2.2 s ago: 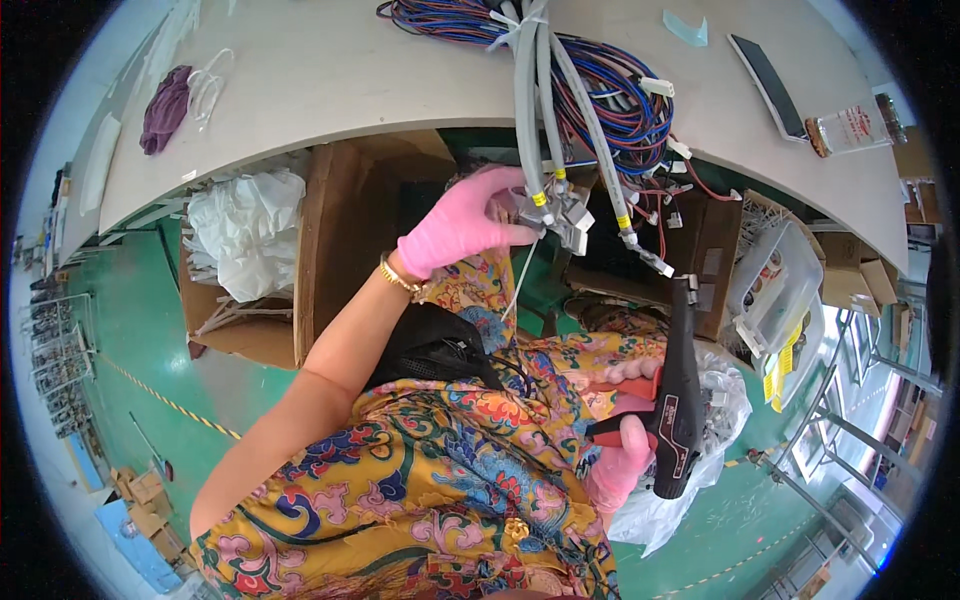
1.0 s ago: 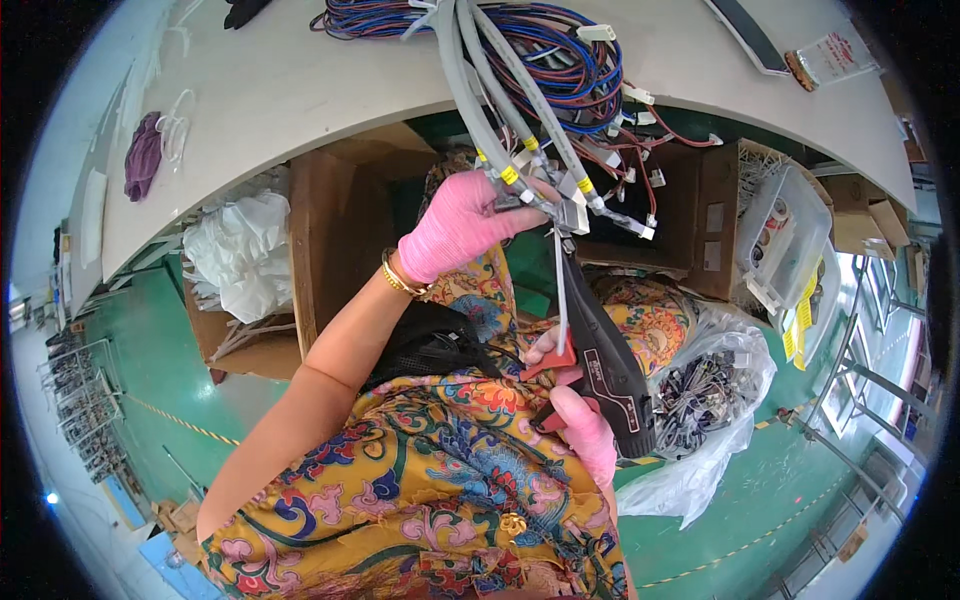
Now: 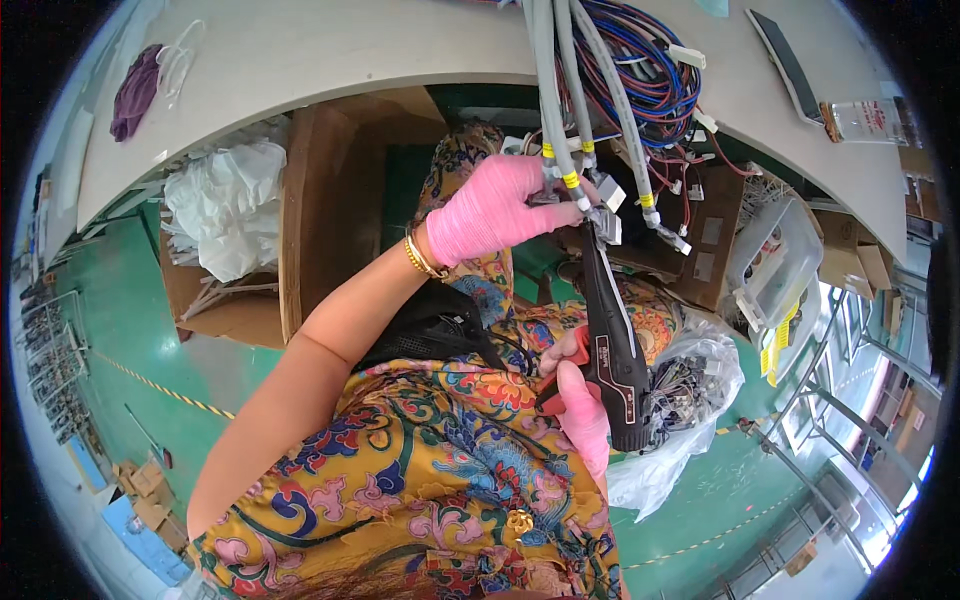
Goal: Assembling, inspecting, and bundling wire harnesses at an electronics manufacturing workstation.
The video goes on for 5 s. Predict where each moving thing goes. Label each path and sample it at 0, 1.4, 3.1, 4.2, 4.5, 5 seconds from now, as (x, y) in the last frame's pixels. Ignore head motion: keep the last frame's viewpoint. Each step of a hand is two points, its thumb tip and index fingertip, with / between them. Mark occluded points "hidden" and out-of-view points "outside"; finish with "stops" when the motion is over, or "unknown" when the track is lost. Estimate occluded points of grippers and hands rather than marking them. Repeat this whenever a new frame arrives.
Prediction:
black and red cable tie gun: (612, 348) (575, 330) (581, 353) (799, 180) outside outside
bundle of gray-sleeved wire harnesses: (585, 72) (571, 67) (571, 67) (574, 63) (562, 41) (527, 37)
left hand: (569, 216)/(581, 196) (571, 283)/(569, 319) (428, 269)/(415, 254) (580, 245)/(574, 230) (544, 232)/(539, 228) (503, 178)/(505, 163)
right hand: (559, 368)/(568, 342) (567, 303)/(561, 300) (555, 354)/(573, 318) (740, 184)/(772, 148) (686, 11)/outside (736, 89)/(758, 80)

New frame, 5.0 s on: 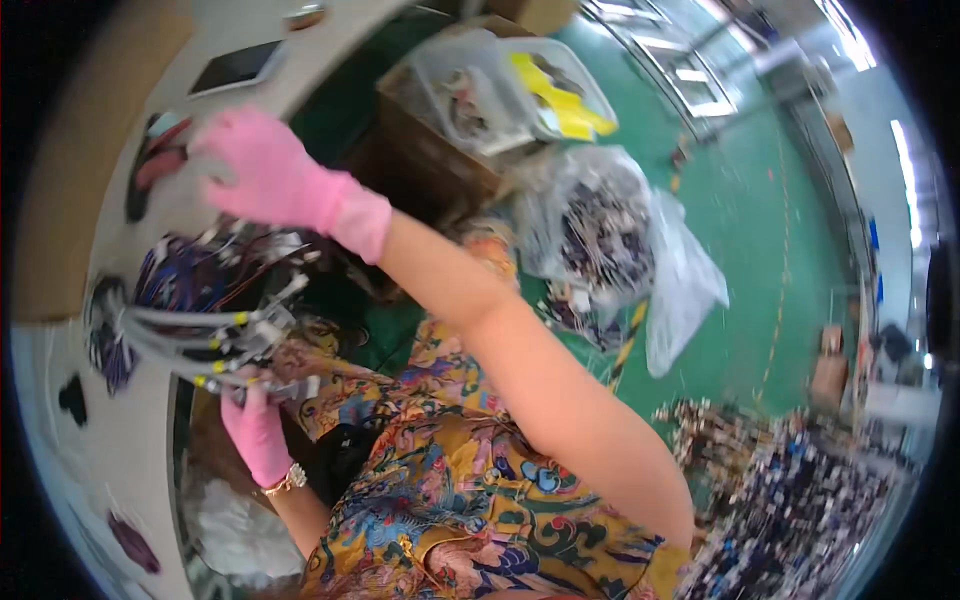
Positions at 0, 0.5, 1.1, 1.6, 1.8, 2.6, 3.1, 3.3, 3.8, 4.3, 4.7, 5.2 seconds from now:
bundle of gray-sleeved wire harnesses: (173, 318) (164, 303) (153, 305) (122, 330) (106, 364) (87, 389) (103, 361) (107, 359) (119, 332) (172, 286) (177, 302) (171, 305)
single coiled blue and red wire harness: hidden hidden hidden hidden (601, 240) (605, 237) (647, 226) (655, 222) (664, 215) (655, 253) hidden hidden
left hand: (251, 377)/(248, 365) (216, 358)/(214, 337) (169, 339)/(185, 346) (148, 364)/(142, 356) (154, 411)/(125, 387) (122, 407)/(118, 394) (151, 374)/(147, 362) (148, 372)/(143, 360) (150, 358)/(142, 345) (240, 325)/(238, 305) (226, 349)/(257, 312) (250, 367)/(275, 334)
right hand: (206, 186)/(206, 154) (515, 299)/(515, 300) (513, 325)/(512, 328) (528, 299)/(530, 295) (556, 263)/(561, 254) (608, 250)/(606, 248) (664, 239)/(661, 234) (669, 239)/(668, 232) (675, 247)/(697, 218) (672, 216)/(678, 205) (477, 194)/(464, 173) (286, 324)/(267, 310)

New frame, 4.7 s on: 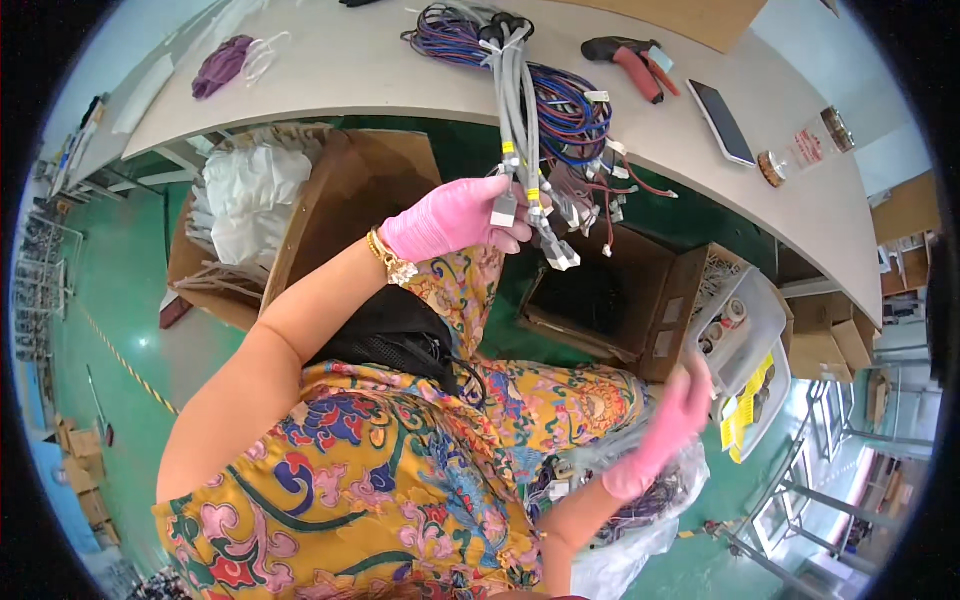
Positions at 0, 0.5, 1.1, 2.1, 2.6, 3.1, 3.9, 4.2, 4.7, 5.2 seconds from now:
bundle of gray-sleeved wire harnesses: (533, 108) (528, 98) (523, 97) (520, 97) (521, 97) (523, 99) (515, 98) stops
left hand: (504, 172)/(536, 199) (499, 204)/(525, 223) (501, 213)/(512, 234) (520, 191)/(529, 215) (519, 195)/(514, 217) (524, 196)/(531, 202) (467, 175)/(513, 190) (461, 171)/(505, 184) (433, 159)/(459, 179) (435, 147)/(472, 198)
right hand: (679, 377)/(693, 360) (539, 234)/(542, 209) (551, 236)/(546, 219) (542, 249)/(563, 208) (541, 226)/(549, 203) (547, 219)/(536, 219) (536, 265)/(561, 226) (568, 254)/(565, 229) (620, 249)/(580, 244) (596, 248)/(548, 241)

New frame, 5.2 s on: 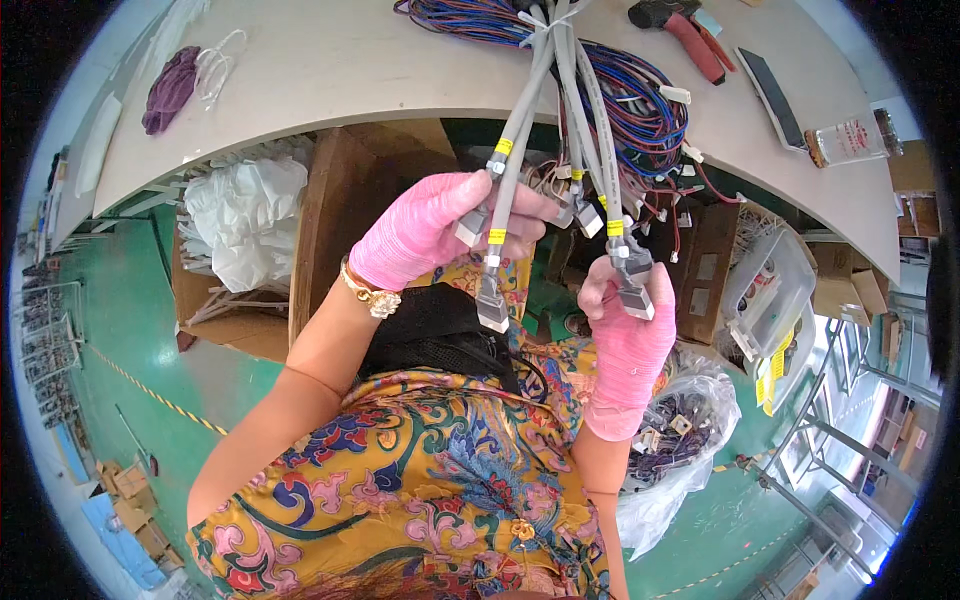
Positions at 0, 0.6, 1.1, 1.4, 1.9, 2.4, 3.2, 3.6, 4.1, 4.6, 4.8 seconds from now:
bundle of gray-sleeved wire harnesses: (576, 96) (574, 93) (556, 83) (555, 61) (555, 61) (555, 61) (555, 61) (555, 61) (555, 61) (555, 61) (569, 72)
white binding tie: (549, 26) (549, 26) (549, 26) (549, 26) (566, 21) (579, 30) (570, 30) (550, 25) outside outside outside
left hand: (483, 168)/(527, 214) (471, 166)/(547, 192) (528, 193)/(535, 183) (491, 156)/(484, 128) (533, 52)/(568, 13) (581, 48)/(544, 34) (567, 51)/(551, 42) (526, 24)/(512, 19) outside (480, 116)/(485, 101) (576, 178)/(578, 151)
right hand: (664, 261)/(613, 253) (582, 282)/(569, 250) (573, 208)/(575, 182) (604, 55)/(610, 35) (594, 14)/(581, 19) (611, 13)/(590, 16) (619, 5)/(599, 3) (583, 50)/(593, 20) (585, 42)/(606, 10) (735, 144)/(742, 122) (644, 177)/(696, 117)

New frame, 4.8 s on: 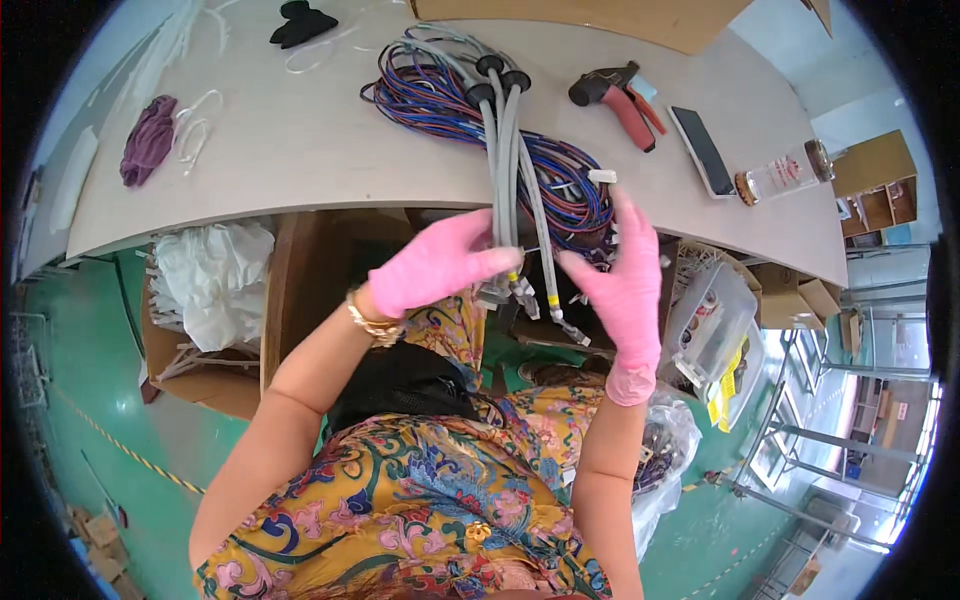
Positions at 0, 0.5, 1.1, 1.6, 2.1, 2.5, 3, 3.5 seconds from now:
bundle of gray-sleeved wire harnesses: (513, 162) (544, 107) (567, 108) (558, 124) (558, 147) (557, 155) stops
left hand: (518, 259)/(520, 228) (566, 123)/(560, 121) (547, 146)/(548, 107) (496, 278)/(497, 219) (492, 297)/(497, 302) (511, 286)/(507, 315) (497, 350)/(487, 266) (487, 371)/(501, 275)
right hand: (580, 246)/(626, 188) (603, 132)/(629, 80) (678, 279)/(688, 257) (514, 295)/(546, 253) (532, 348)/(552, 303) (509, 358)/(542, 303) (512, 341)/(532, 315) (500, 346)/(525, 307)

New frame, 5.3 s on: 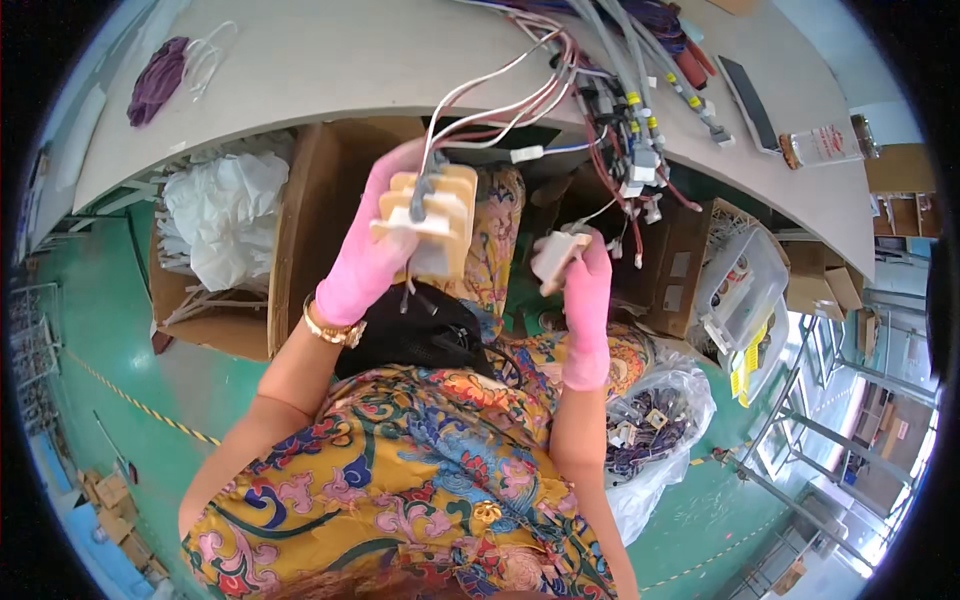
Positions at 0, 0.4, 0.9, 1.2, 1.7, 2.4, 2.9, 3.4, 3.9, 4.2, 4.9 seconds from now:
left hand: (429, 226)/(424, 146) (501, 195)/(500, 148) (532, 215)/(517, 165) (528, 256)/(525, 178) (533, 249)/(515, 170) (534, 252)/(522, 181) (447, 225)/(434, 159) (432, 223)/(416, 159) (525, 247)/(502, 174) (512, 267)/(528, 179) (532, 301)/(525, 221)
right hand: (572, 241)/(572, 227) (560, 278)/(595, 240) (529, 269)/(536, 254) (524, 259)/(537, 240) (522, 239)/(562, 222) (533, 233)/(567, 230) (537, 257)/(567, 239) (542, 235)/(537, 223) (525, 272)/(541, 248) (551, 266)/(559, 235) (482, 279)/(540, 195)

